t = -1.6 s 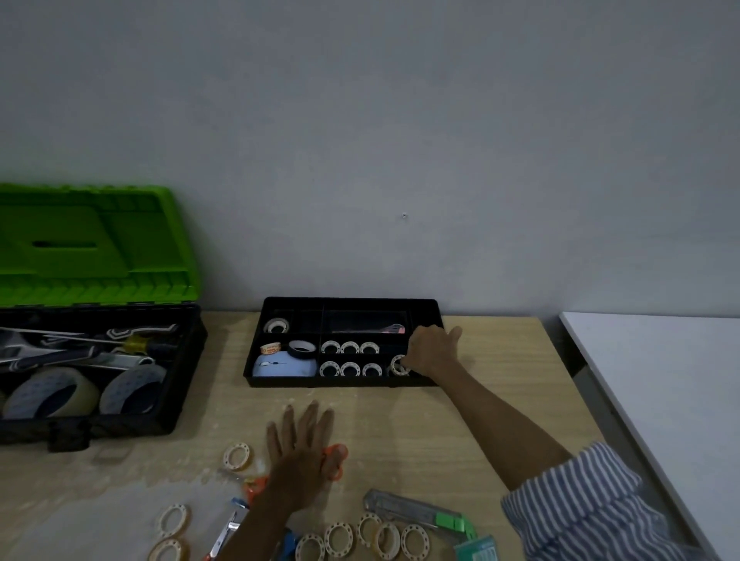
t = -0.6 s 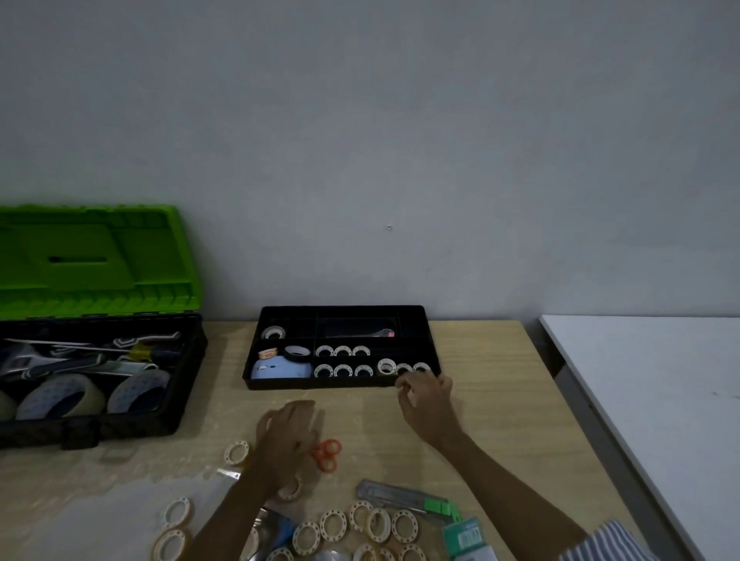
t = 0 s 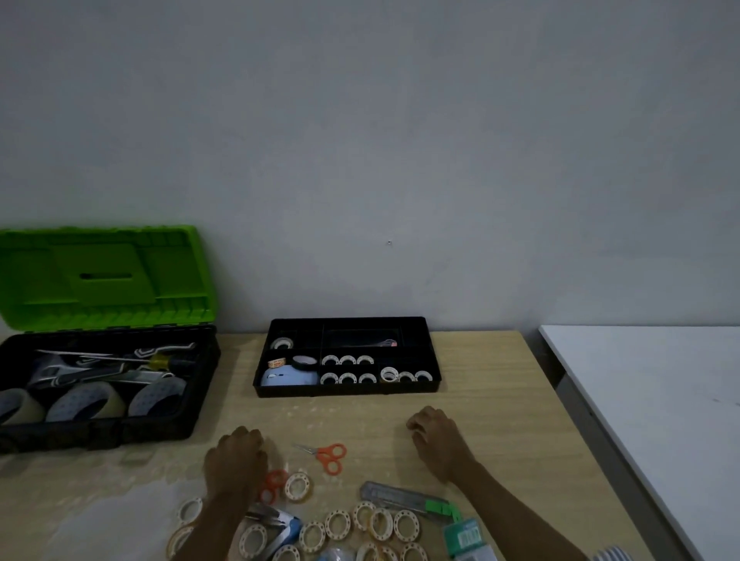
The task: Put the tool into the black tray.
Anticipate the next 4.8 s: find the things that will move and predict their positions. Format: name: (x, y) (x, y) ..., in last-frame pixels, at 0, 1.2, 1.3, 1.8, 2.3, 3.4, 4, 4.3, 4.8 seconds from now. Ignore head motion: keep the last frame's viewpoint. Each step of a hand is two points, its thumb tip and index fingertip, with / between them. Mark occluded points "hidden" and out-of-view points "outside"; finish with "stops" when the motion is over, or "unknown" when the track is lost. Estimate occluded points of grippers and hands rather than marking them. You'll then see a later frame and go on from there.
small tape roll: (297, 486) hidden hidden hidden hidden (298, 482) (385, 392) (421, 367) (429, 374)
left hand: (263, 440)/(263, 437) (390, 371)/(409, 372) (389, 373)/(412, 372) (376, 374)/(391, 367) (383, 376)/(400, 364) (306, 490)/(303, 463) (389, 399)/(383, 378) (417, 371)/(415, 369) (419, 370)/(427, 366)
right hand: (416, 427)/(407, 421) (435, 417)/(422, 411) (434, 417)/(422, 411) (434, 416)/(421, 410) (434, 416)/(423, 410) (425, 439)/(421, 424) (442, 428)/(438, 417) stops

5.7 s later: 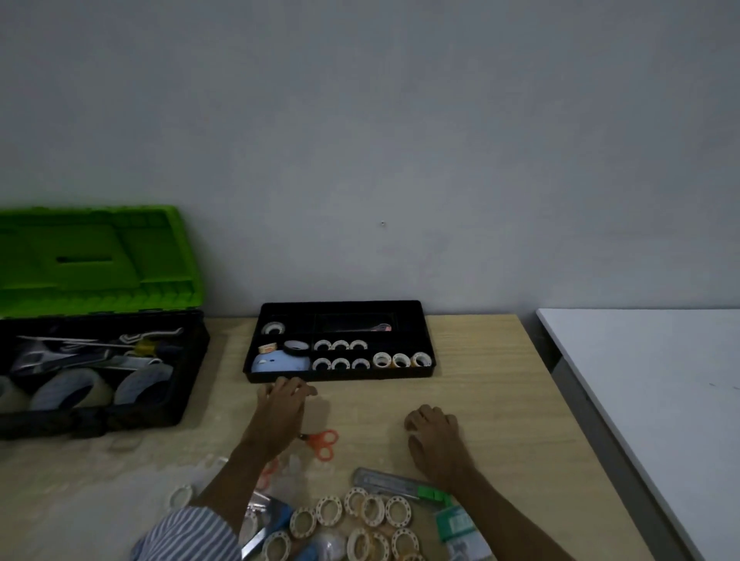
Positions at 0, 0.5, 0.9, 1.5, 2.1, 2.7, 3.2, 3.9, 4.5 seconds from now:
small tape roll: (372, 509) (372, 511) (364, 471) (388, 338) (374, 346) stops
small tape roll: (330, 510) (330, 510) (330, 510) (330, 510) (330, 510) (329, 514) (386, 334) (392, 346) (391, 345)
small tape roll: (356, 501) (356, 501) (356, 501) (356, 501) (356, 501) (356, 501) (356, 501) (356, 501) (354, 519)
left hand: (296, 418)/(309, 407) (286, 462)/(275, 439) (303, 429)/(266, 403) (311, 442)/(266, 400) stops
right hand: (412, 431)/(405, 421) (364, 491)/(354, 480) (361, 464)/(360, 459) (401, 335)/(401, 340) (380, 344)/(379, 343) (328, 500)/(325, 489) (390, 330)/(392, 331) (401, 340)/(411, 339) (354, 496)/(340, 490)

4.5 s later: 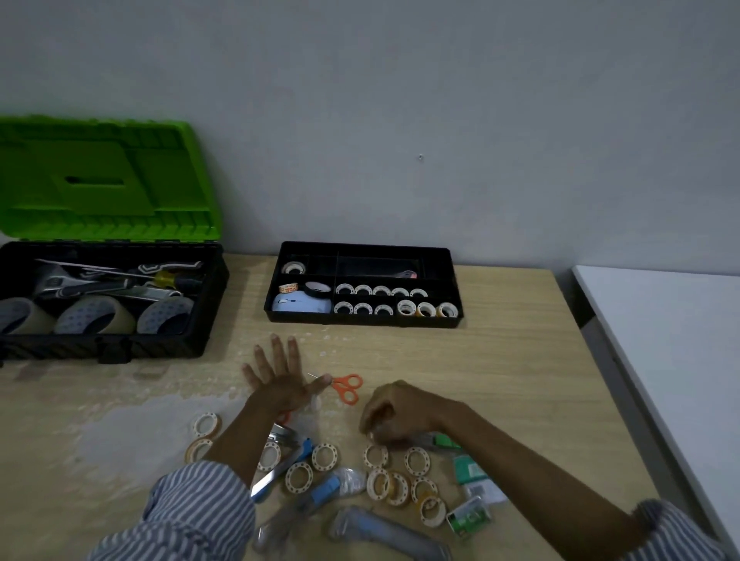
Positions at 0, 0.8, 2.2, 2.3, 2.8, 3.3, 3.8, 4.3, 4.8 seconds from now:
small tape roll: (376, 456) (449, 280) hidden hidden (437, 293) (437, 293) (437, 293) (437, 293) hidden
small tape roll: (417, 460) (417, 460) (417, 460) (417, 460) (417, 460) (418, 458) (410, 442) (449, 280) (438, 290)
right hand: (376, 435)/(362, 429) (462, 279)/(456, 277) (419, 281)/(427, 304) (422, 282)/(427, 291) (447, 395)/(441, 396) (413, 456)/(401, 444) (405, 428)/(395, 423) (455, 277)/(453, 275) (443, 270)/(443, 282)

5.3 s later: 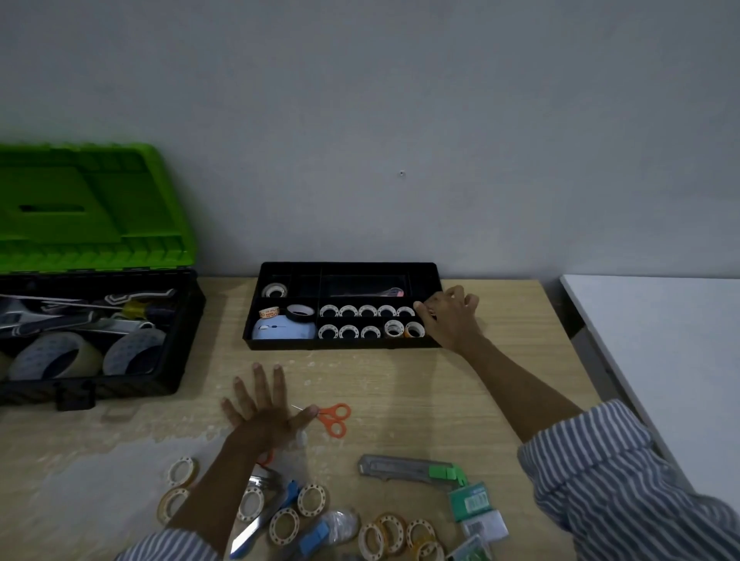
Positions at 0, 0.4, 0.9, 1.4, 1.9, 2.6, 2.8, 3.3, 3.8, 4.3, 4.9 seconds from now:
small tape roll: (312, 500) (312, 500) (312, 499) (380, 382) (409, 302) (408, 309) stops
small tape roll: (182, 471) (182, 471) (182, 471) hidden hidden hidden hidden hidden (178, 475) (194, 421) (328, 310)
left hand: (326, 403)/(276, 363) (328, 403)/(278, 364) (291, 400)/(264, 366) (272, 415)/(245, 379) (272, 416)/(244, 382) (272, 415)/(244, 380) (273, 416)/(245, 379) (234, 428)/(233, 410) (197, 500)/(168, 478) (212, 427)/(191, 399) (320, 305)/(323, 299)
right hand: (418, 301)/(426, 308) (381, 387)/(379, 385) (328, 494)/(316, 485) (380, 380)/(371, 377) (418, 302)/(411, 301) (417, 314)/(409, 308) (387, 344)/(377, 338) (336, 458)/(325, 459) (349, 468)/(335, 467) (358, 451)/(342, 429) (359, 428)/(353, 409)

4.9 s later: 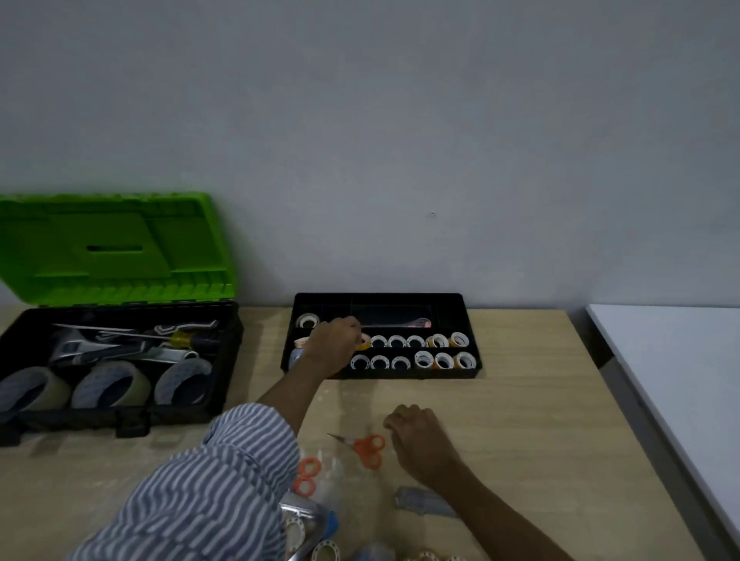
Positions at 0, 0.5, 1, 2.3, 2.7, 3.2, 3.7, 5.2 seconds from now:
small tape roll: hidden hidden hidden (244, 468) (338, 368) (383, 338) stops
left hand: (354, 336)/(357, 330) (350, 333)/(358, 327) (355, 355)/(365, 332) (252, 477)/(245, 453) (341, 370)/(336, 360) (376, 333)/(379, 330) (366, 342)/(384, 333) (356, 347)/(371, 328)
right hand: (394, 458)/(387, 439) (393, 419)/(387, 416) (396, 424)/(387, 415) (399, 442)/(386, 422) (414, 430)/(404, 420) (406, 472)/(418, 450) (408, 459)/(416, 442) (407, 468)/(413, 451)

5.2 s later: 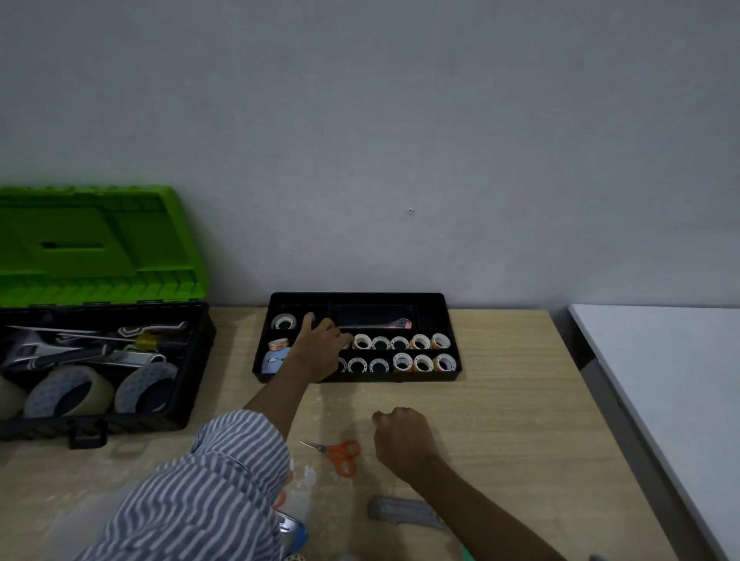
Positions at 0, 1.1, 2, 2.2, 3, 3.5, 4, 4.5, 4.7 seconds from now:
blue and silver stapler: (290, 533) (290, 533) (299, 503) (323, 424) (361, 311) (355, 314) stops
small orange scissors: (336, 455) (336, 455) (336, 455) (336, 455) (336, 455) (336, 455) (336, 455) (343, 453) (347, 423)
left hand: (332, 349)/(348, 329) (266, 437)/(277, 404) (254, 452)/(256, 414) (266, 426)/(257, 432) (276, 427)/(249, 395) (276, 424)/(247, 395) (270, 427)/(254, 394) (291, 432)/(275, 397) (287, 423)/(268, 390)
right hand: (382, 476)/(388, 458) (317, 479)/(309, 471) (310, 503)/(309, 493) (332, 429)/(329, 420) (370, 311)/(368, 305) (371, 320)/(362, 308) (353, 373)/(353, 369) (350, 466)/(349, 447) (369, 414)/(366, 412)

